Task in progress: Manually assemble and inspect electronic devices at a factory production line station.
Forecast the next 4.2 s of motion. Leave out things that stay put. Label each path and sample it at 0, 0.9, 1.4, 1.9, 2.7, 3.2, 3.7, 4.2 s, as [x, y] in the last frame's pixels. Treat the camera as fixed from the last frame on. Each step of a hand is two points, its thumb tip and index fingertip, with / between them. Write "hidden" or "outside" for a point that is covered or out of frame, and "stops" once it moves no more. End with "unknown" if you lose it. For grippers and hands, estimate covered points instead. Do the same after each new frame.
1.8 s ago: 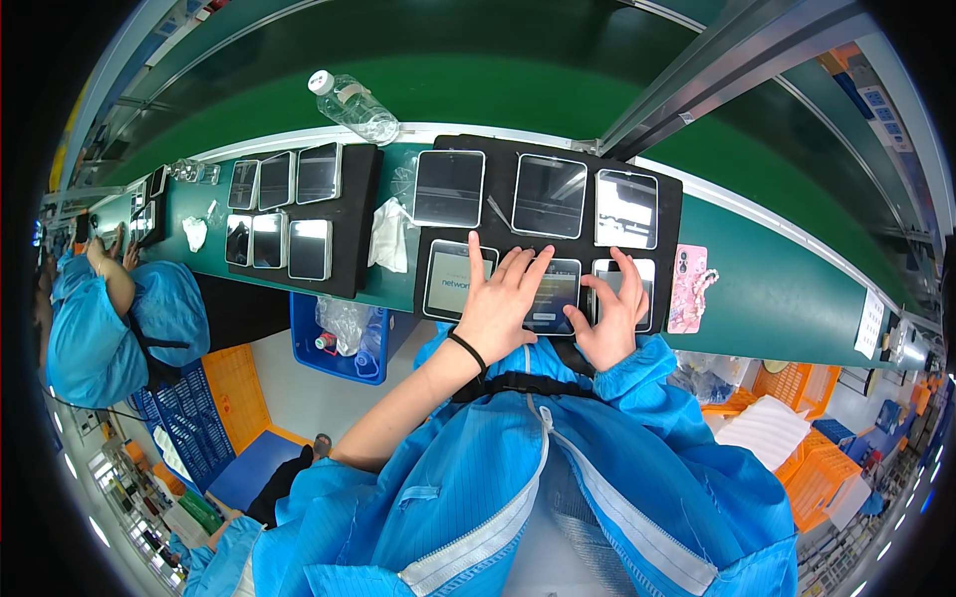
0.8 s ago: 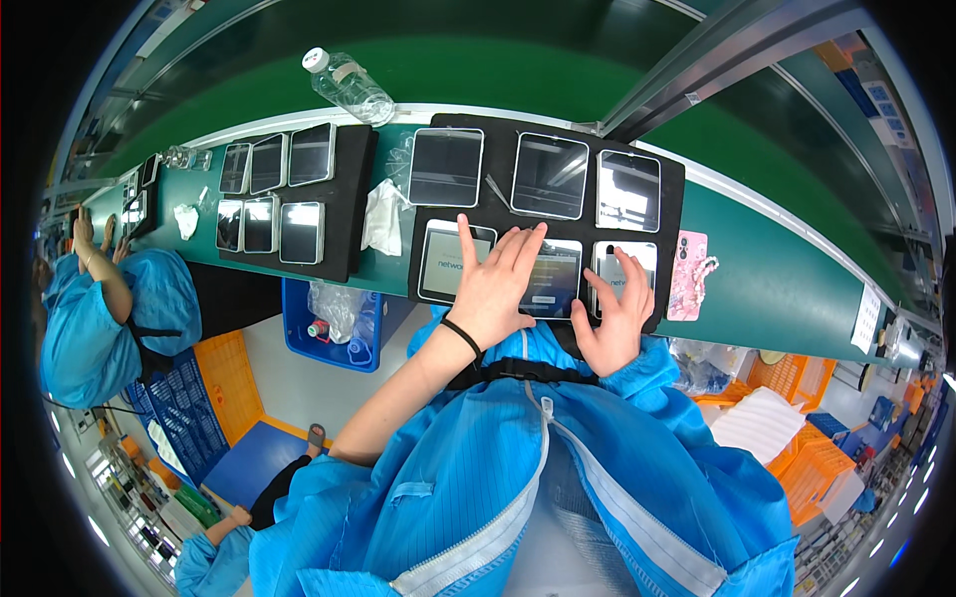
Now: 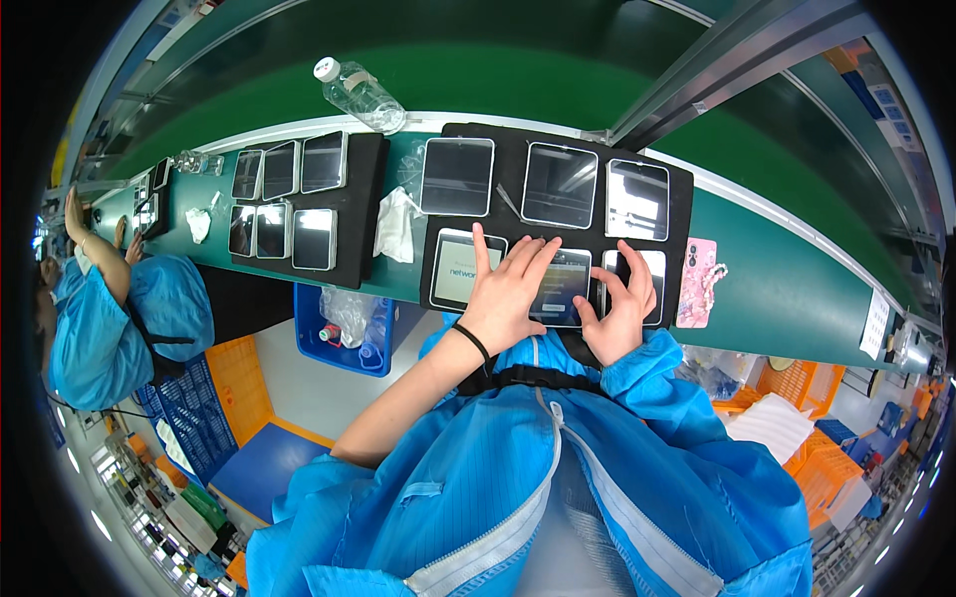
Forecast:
left hand: [540, 329]/[557, 239] [539, 328]/[555, 240] [539, 326]/[551, 240] [520, 335]/[498, 227] [470, 316]/[419, 233] [468, 313]/[430, 245] [484, 317]/[449, 246] [463, 255]/[461, 225]

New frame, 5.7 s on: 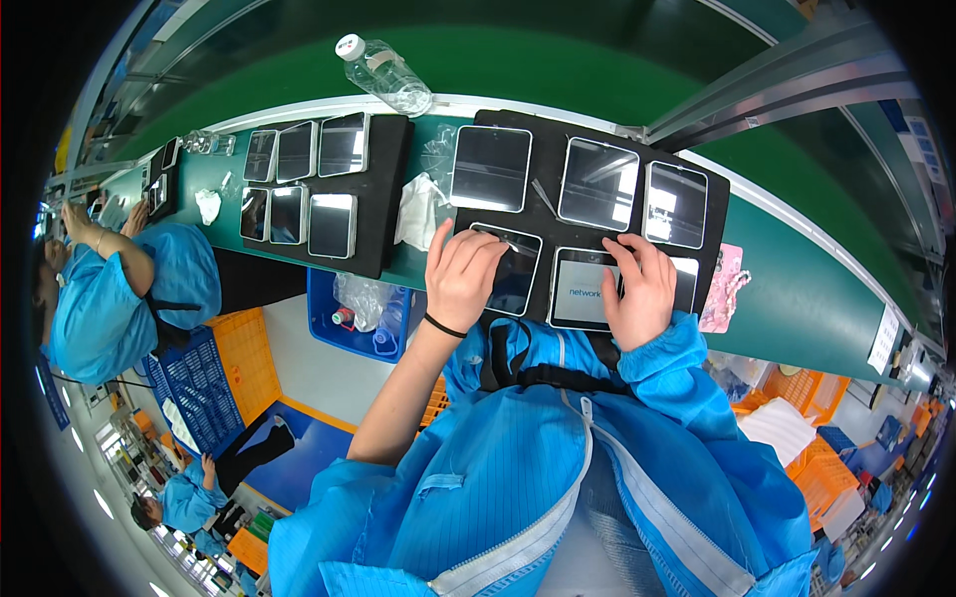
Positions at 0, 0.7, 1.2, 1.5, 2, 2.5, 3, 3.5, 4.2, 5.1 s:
clear protective film: [505, 251] [480, 303] hidden hidden hidden hidden hidden hidden hidden hidden
clear protective film: [584, 288] [584, 288] [584, 288] [588, 276] [586, 276] [592, 302] [624, 373] hidden hidden hidden
left hand: [496, 252]/[500, 245] [489, 329]/[491, 326] [578, 330]/[580, 320] [586, 327]/[582, 313] [585, 323]/[582, 309] [573, 349]/[579, 343] [602, 377]/[596, 363] [647, 345]/[651, 328] stops
right hand: [614, 275]/[611, 243] [605, 262]/[600, 244] [600, 256]/[597, 242] [601, 254]/[600, 249] [601, 267]/[600, 257] [616, 314]/[614, 308] [635, 356]/[635, 348] [677, 263]/[671, 250] [676, 262]/[674, 253] [679, 278]/[674, 256]

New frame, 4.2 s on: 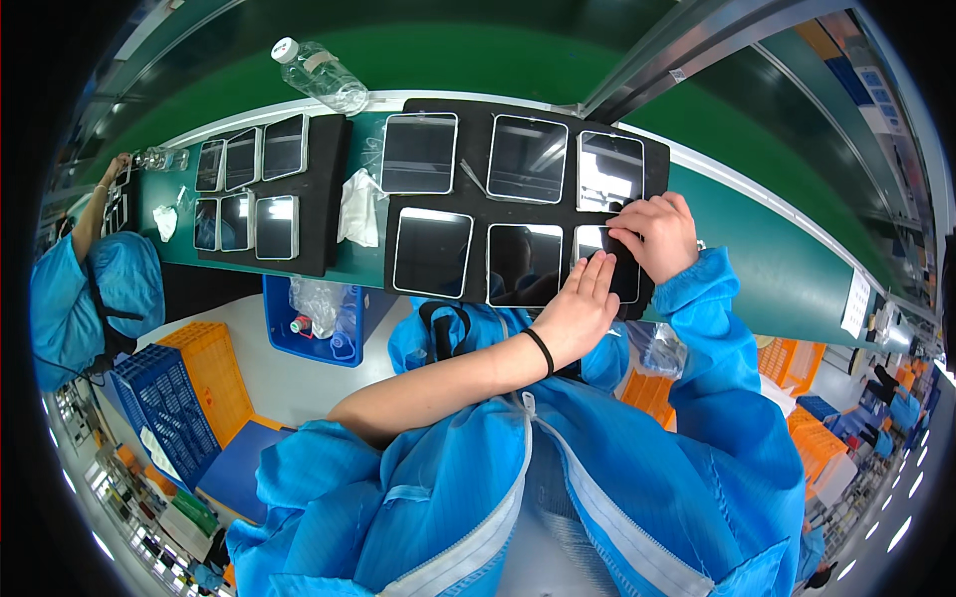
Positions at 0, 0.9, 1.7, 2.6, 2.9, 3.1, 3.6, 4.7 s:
clear protective film: [608, 246] [605, 248] [609, 285] [500, 277] [336, 193] [364, 180] hidden hidden
left hand: [600, 313]/[595, 298] [600, 314]/[593, 301] [574, 336]/[572, 327] [516, 272]/[525, 239] [354, 189]/[330, 171] [397, 211]/[376, 169] [361, 209]/[357, 173] [552, 236]/[535, 186]
right hand: [619, 233]/[616, 223] [624, 248]/[615, 226] [629, 319]/[626, 311] [542, 277]/[531, 255] [585, 245]/[579, 224] [592, 209]/[588, 192] [539, 125]/[542, 122] [547, 166]/[553, 162]

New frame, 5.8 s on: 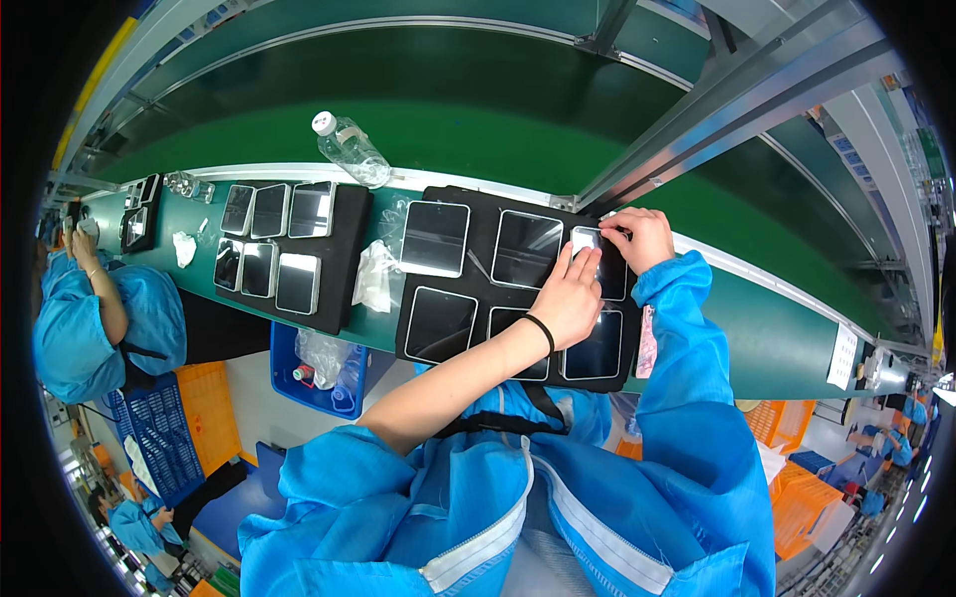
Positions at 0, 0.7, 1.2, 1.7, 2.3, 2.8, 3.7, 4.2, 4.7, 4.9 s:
clear protective film: [600, 246] [599, 272] [533, 307] [514, 384] [381, 264] hidden hidden hidden hidden hidden
left hand: [597, 306]/[587, 284] [595, 325]/[589, 311] [525, 308]/[529, 301] [494, 370]/[509, 344] [382, 296]/[380, 275] [392, 277]/[369, 231] [468, 294]/[470, 255] [499, 329]/[518, 292] [459, 298]/[442, 239] [446, 294]/[435, 242]
right hand: [606, 233]/[606, 228] [614, 265]/[613, 258] [594, 391]/[593, 390] [530, 362]/[529, 353] [609, 262]/[606, 250] [573, 261]/[559, 218] [567, 291]/[555, 252] [561, 322]/[548, 298] [476, 224]/[468, 205] [444, 218]/[444, 208]

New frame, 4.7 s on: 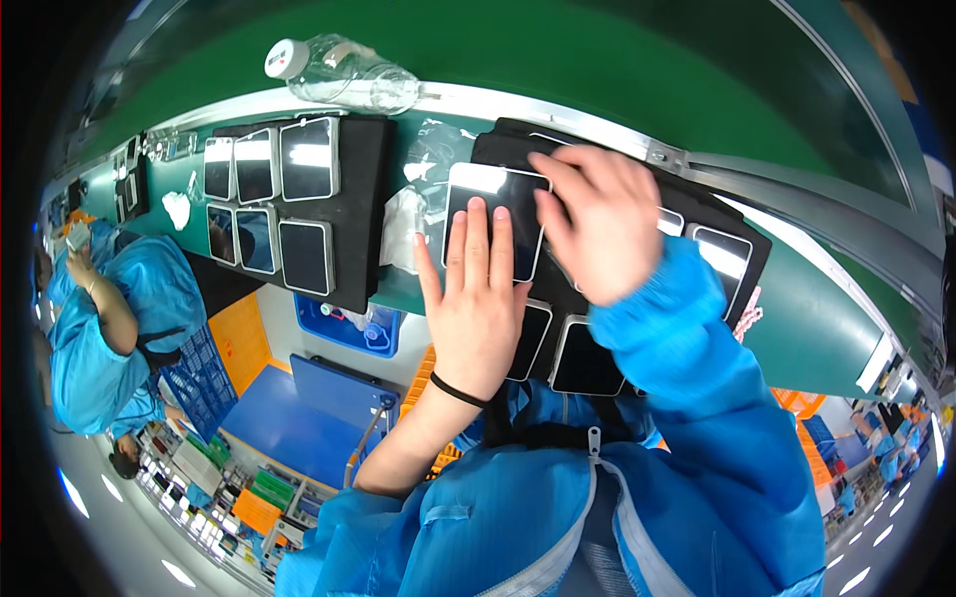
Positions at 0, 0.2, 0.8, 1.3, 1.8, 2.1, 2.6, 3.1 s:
black foam tray of devices: [572, 303] [572, 303] [572, 303] [572, 303] [572, 303] [572, 303] [572, 303] [612, 268]
clear protective film: [496, 201] [484, 184] [489, 184] [484, 220] [480, 346] [393, 320] hidden hidden
left hand: [520, 285]/[500, 211] [502, 279]/[489, 212] [499, 276]/[488, 213] [502, 282]/[488, 233] [501, 317]/[494, 302] [417, 287]/[410, 276] [416, 220]/[355, 181] [467, 252]/[460, 237]
right hand: [554, 196]/[544, 167] [503, 178]/[503, 163] [499, 205]/[499, 183] [514, 234]/[511, 209] [522, 364]/[513, 348] [543, 422]/[530, 409] [724, 335]/[750, 298] [717, 311]/[722, 301]

